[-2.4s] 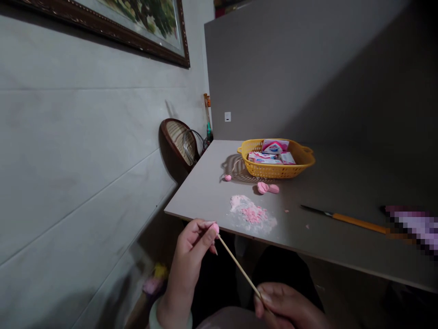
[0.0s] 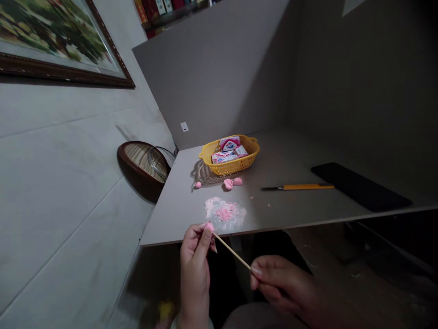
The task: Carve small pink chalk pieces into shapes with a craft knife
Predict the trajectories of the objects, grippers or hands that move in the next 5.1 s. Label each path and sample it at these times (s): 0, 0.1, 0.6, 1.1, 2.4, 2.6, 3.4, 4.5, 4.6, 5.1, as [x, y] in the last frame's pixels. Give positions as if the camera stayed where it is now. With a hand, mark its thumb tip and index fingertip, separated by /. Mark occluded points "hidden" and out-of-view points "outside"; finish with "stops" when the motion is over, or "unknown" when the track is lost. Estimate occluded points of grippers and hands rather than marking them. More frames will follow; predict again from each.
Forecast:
thin wooden stick: [245, 264] [244, 265] [245, 254] [243, 257] [243, 259] [244, 258] [248, 273] [252, 253] [267, 244] [283, 256]
pink chalk piece: [209, 228] [209, 227] [206, 231] [206, 233] [201, 237] [202, 238] [210, 251] [210, 240] [197, 240] [166, 244]
left hand: [211, 227]/[210, 230] [211, 226]/[210, 230] [208, 229]/[205, 235] [210, 231]/[206, 238] [200, 234]/[198, 243] [203, 236]/[200, 244] [212, 254]/[209, 247] [210, 240]/[206, 240] [200, 241]/[195, 238] [165, 247]/[165, 243]
right hand: [250, 263]/[255, 288] [247, 262]/[251, 287] [252, 258]/[254, 276] [250, 261]/[251, 269] [254, 264]/[254, 281] [256, 265]/[256, 282] [252, 278]/[264, 298] [251, 253]/[252, 267] [269, 249]/[266, 262] [290, 260]/[287, 270]

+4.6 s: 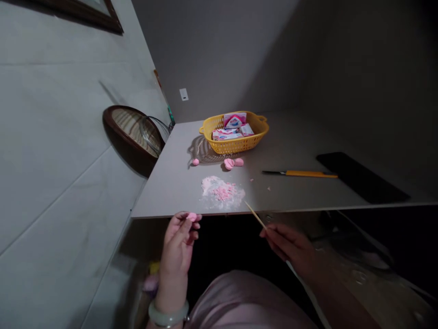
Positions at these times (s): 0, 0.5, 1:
thin wooden stick: [262, 225] [275, 237] [259, 248]
pink chalk piece: [192, 218] [160, 219] [176, 223]
left hand: [195, 219]/[190, 215] [158, 223]/[159, 218] [175, 225]/[177, 217]
right hand: [266, 230]/[258, 241] [283, 241]/[277, 249] [263, 248]/[267, 261]

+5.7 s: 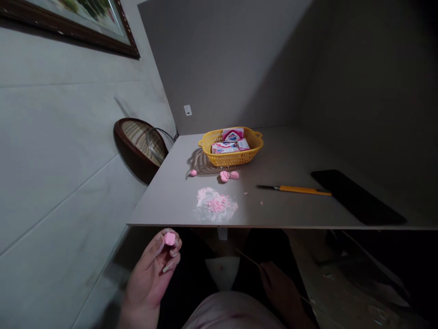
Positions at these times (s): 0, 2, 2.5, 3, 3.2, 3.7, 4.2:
thin wooden stick: [264, 269] hidden hidden hidden [261, 319] [265, 314] [242, 272]
pink chalk piece: [170, 239] [160, 246] [183, 244] [211, 249] [216, 248] [222, 246] [217, 228]
small pink chalk fragment: hidden hidden [220, 261] [222, 249] [225, 248] [227, 248] [221, 228]
left hand: [170, 240]/[172, 237] [159, 244]/[164, 238] [184, 246]/[184, 233] [210, 252]/[210, 239] [217, 253]/[215, 238] [223, 251]/[220, 237] [220, 229]/[218, 223]

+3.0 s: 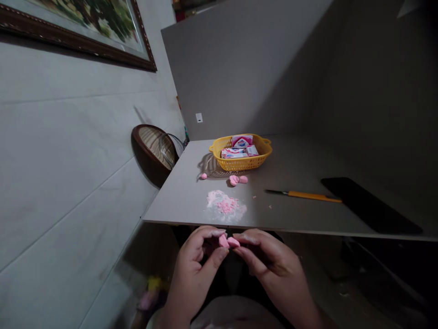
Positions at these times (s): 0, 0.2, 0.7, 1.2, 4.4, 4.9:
thin wooden stick: hidden [270, 302] [273, 299] [252, 265] [325, 189] [258, 134]
pink chalk piece: [224, 241] [228, 241] [232, 239] [227, 225] [217, 171] [217, 171]
small pink chalk fragment: [233, 242] [236, 241] [239, 241] [232, 224] hidden hidden
left hand: [222, 246]/[221, 235] [229, 246]/[226, 234] [234, 245]/[231, 233] [231, 226]/[229, 222] [217, 203]/[216, 202] [215, 205]/[216, 206]
right hand: [236, 246]/[233, 244] [244, 249]/[235, 241] [247, 252]/[236, 239] [243, 239]/[229, 224] [322, 178]/[308, 180] [234, 150]/[232, 141]

